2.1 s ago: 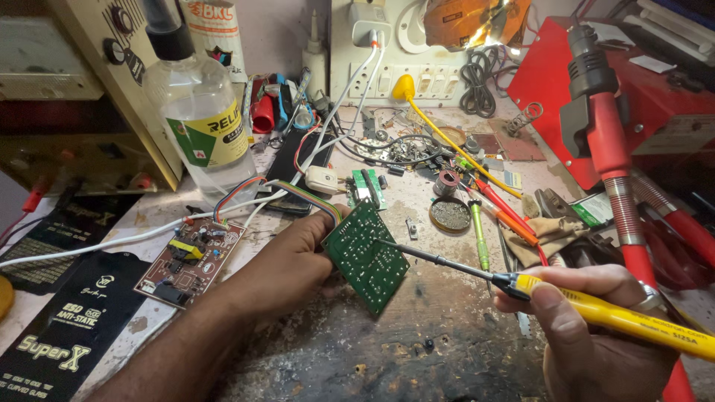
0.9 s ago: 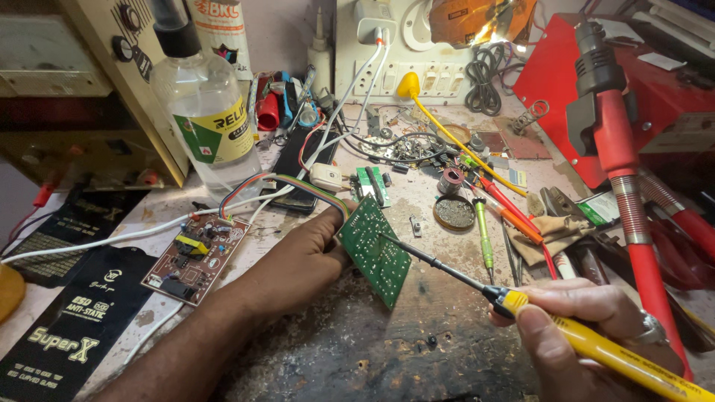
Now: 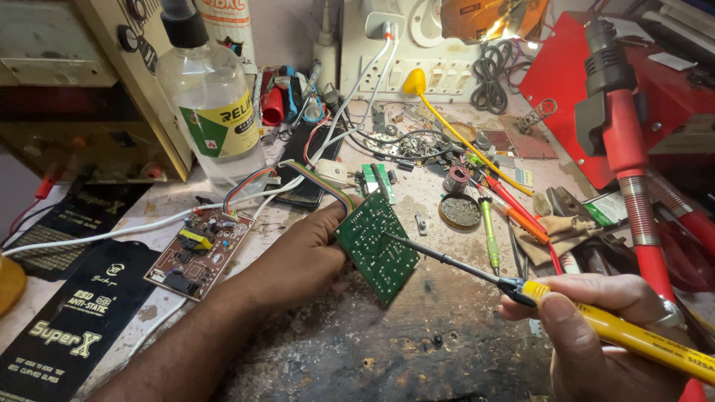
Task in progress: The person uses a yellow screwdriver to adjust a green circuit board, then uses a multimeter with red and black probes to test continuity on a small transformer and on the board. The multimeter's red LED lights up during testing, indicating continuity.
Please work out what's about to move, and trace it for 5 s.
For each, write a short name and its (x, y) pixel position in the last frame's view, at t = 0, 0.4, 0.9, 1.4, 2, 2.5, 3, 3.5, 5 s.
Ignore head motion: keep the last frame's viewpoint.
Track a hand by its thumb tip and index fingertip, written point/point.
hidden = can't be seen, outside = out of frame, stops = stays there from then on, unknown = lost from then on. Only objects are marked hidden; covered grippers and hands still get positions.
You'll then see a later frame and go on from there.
yellow soldering iron: (547, 298) (537, 308) (543, 304) (541, 304) (541, 304) (541, 302) (544, 301) (543, 305) (538, 319)
left hand: (346, 256)/(382, 209) (348, 257)/(385, 209) (357, 251)/(383, 229) (353, 256)/(371, 241) (355, 253)/(369, 237) (359, 255)/(375, 242) (364, 257)/(373, 243) (363, 258)/(372, 246) (358, 258)/(368, 242)
right hand: (553, 287)/(552, 283) (539, 309)/(546, 301) (546, 297)/(547, 301) (552, 298)/(553, 302) (553, 303)/(555, 309) (552, 303)/(552, 310) (554, 296)/(555, 300) (551, 298)/(554, 302) (538, 312)/(552, 317)

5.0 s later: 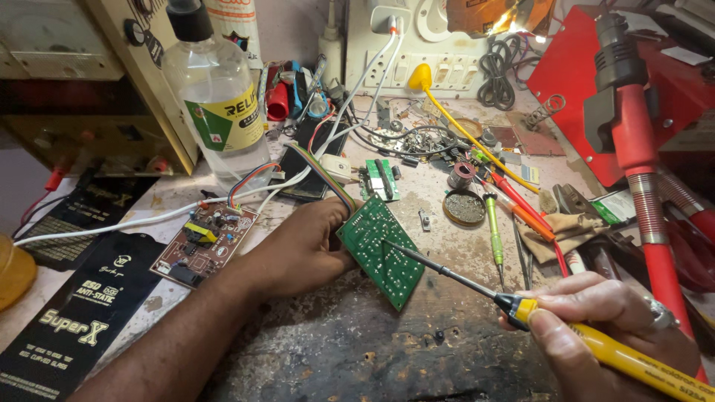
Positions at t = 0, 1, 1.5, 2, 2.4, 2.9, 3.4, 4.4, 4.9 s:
yellow soldering iron: (542, 317) (553, 314) (554, 306) (554, 303) (546, 316) (554, 315) (545, 318) (547, 313) (546, 311)
left hand: (361, 254)/(372, 238) (362, 259)/(381, 233) (357, 250)/(385, 216) (355, 250)/(383, 213) (352, 250)/(382, 212) (356, 247)/(383, 210) (353, 249)/(382, 209) (363, 244)/(388, 219) (367, 241)/(383, 219)
right hand: (542, 310)/(556, 315) (563, 311)/(566, 315) (570, 301)/(576, 303) (570, 301)/(569, 297) (549, 313)/(551, 307) (566, 314)/(567, 314) (548, 319)/(553, 313) (552, 308)/(556, 314) (549, 308)/(554, 305)

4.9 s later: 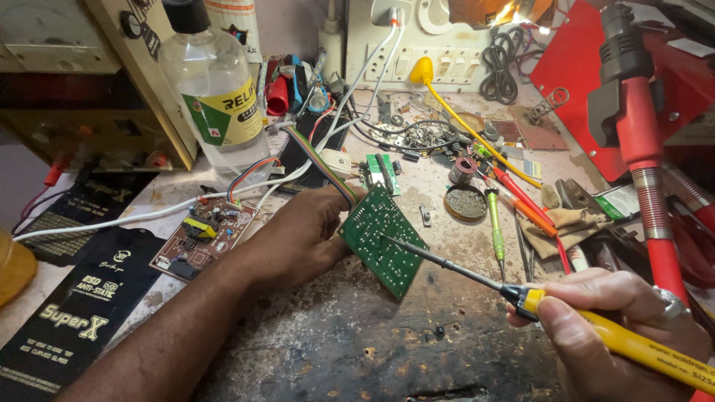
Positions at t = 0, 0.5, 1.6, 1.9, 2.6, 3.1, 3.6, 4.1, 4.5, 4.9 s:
green circuit board with ribbon cable: (383, 240) (385, 240) (385, 246) (386, 246) (392, 251) stops
yellow soldering iron: (547, 307) (556, 304) (535, 327) (539, 325) (554, 314) (550, 319) (557, 311) (554, 317) (558, 307) (556, 306)
left hand: (367, 236)/(383, 214) (374, 235)/(389, 210) (354, 249)/(373, 228) (359, 250)/(379, 220) (373, 244)/(394, 221) (370, 245)/(385, 228) (369, 244)/(392, 219) (362, 249)/(389, 223) (361, 250)/(385, 218) (363, 247)/(379, 223)
right hand: (550, 303)/(555, 301) (568, 302)/(571, 307) (539, 324)/(550, 321) (552, 323)/(562, 320) (570, 310)/(578, 317) (561, 315)/(567, 317) (570, 307)/(575, 310) (563, 307)/(570, 312) (573, 305)/(576, 305) (563, 303)/(567, 306)

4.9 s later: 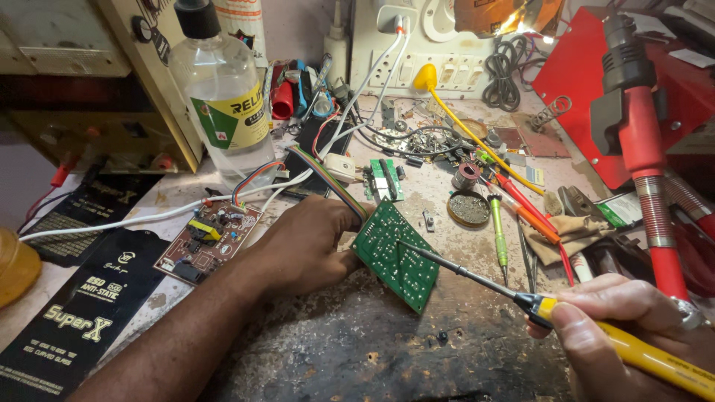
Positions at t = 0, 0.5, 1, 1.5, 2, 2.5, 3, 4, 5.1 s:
yellow soldering iron: (559, 313) (558, 310) (557, 313) (562, 314) (559, 312) (561, 314) (556, 316) (556, 317) (565, 328)
left hand: (366, 251)/(382, 227) (359, 254)/(385, 223) (360, 253)/(383, 229) (360, 252)/(387, 221) (355, 255)/(375, 235) (359, 257)/(386, 226) (355, 257)/(382, 230) (348, 256)/(374, 237) (349, 257)/(369, 239)
right hand: (566, 310)/(570, 313) (565, 304)/(572, 308) (568, 310)/(571, 310) (571, 314)/(576, 317) (569, 309)/(575, 310) (574, 312)/(580, 311) (566, 314)/(571, 311) (569, 316)/(573, 316) (579, 322)/(590, 322)

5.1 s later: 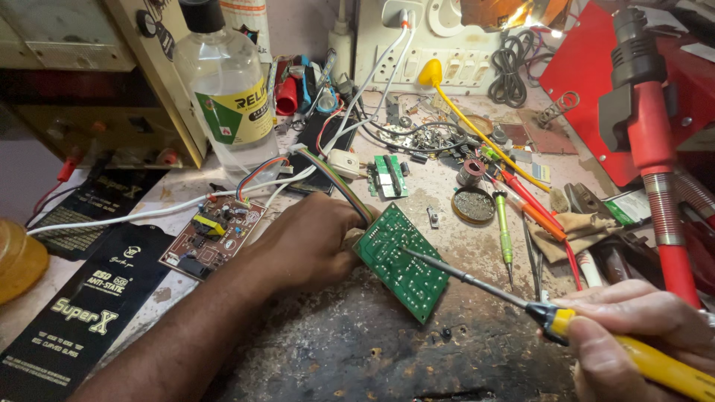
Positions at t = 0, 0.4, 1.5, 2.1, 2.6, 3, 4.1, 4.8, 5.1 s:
yellow soldering iron: (570, 326) (599, 303) outside outside (600, 103) stops
small yellow and red transformer: hidden (327, 223) (403, 214) (410, 223) (405, 230) (421, 240) (443, 241) (382, 183) (377, 184)
left hand: (352, 253)/(372, 235) (318, 240)/(321, 228) (393, 236)/(407, 199) (400, 250)/(410, 213) (404, 253)/(410, 211) (419, 265)/(415, 187) (426, 247)/(432, 230) (374, 205)/(370, 175) (367, 205)/(369, 179)
right hand: (584, 320)/(595, 321) (620, 304)/(607, 303) outside (695, 60)/outside (570, 122)/(596, 97) (482, 273)/(479, 212) (473, 227)/(446, 243) (399, 336)/(424, 209) (417, 310)/(429, 205)

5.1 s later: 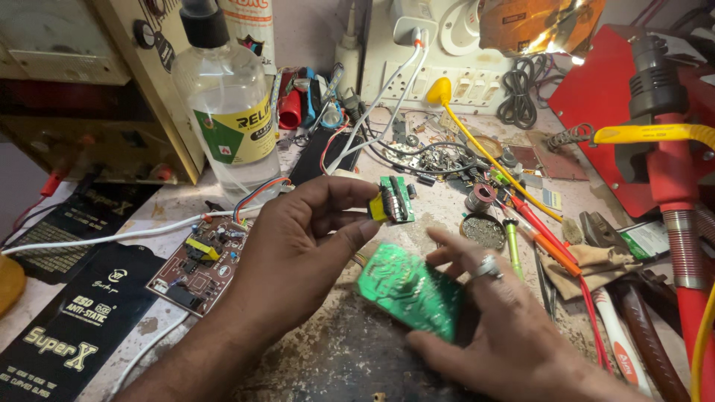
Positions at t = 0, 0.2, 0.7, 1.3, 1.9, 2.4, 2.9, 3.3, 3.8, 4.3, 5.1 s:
green circuit board with ribbon cable: (409, 290) (445, 261) (452, 253) (469, 231) (491, 210) stops
small yellow and red transformer: (382, 207) (382, 208) (381, 273) (365, 257) (377, 258) (397, 249) (418, 275) (421, 280) (405, 282) stops
red multimeter probe: (536, 222) (536, 222) (536, 222) (536, 222) (536, 222) (536, 222) (536, 222) (536, 222) (536, 222) (562, 196) (316, 209)
orange multimeter probe: (557, 255) (557, 255) (557, 255) (557, 255) (557, 255) (557, 255) (557, 255) (557, 255) (572, 233) (582, 219) (539, 273)
left hand: (371, 228)/(373, 200) (370, 228)/(374, 197) (360, 291)/(369, 269) (351, 275)/(358, 244) (360, 273)/(369, 235) (386, 268)/(393, 222) (406, 294)/(415, 247) (404, 311)/(409, 268) (391, 302)/(400, 249) (393, 315)/(388, 213) (362, 208)/(368, 196)
right hand: (420, 339)/(435, 229) (448, 306)/(458, 217) (452, 299)/(468, 214) (504, 220)/(474, 220) (527, 205)/(502, 201) (499, 247)/(502, 197) (435, 303)/(427, 257) (432, 303)/(423, 268) (475, 257)/(474, 238) (560, 216)/(578, 186) (521, 225)/(504, 175)

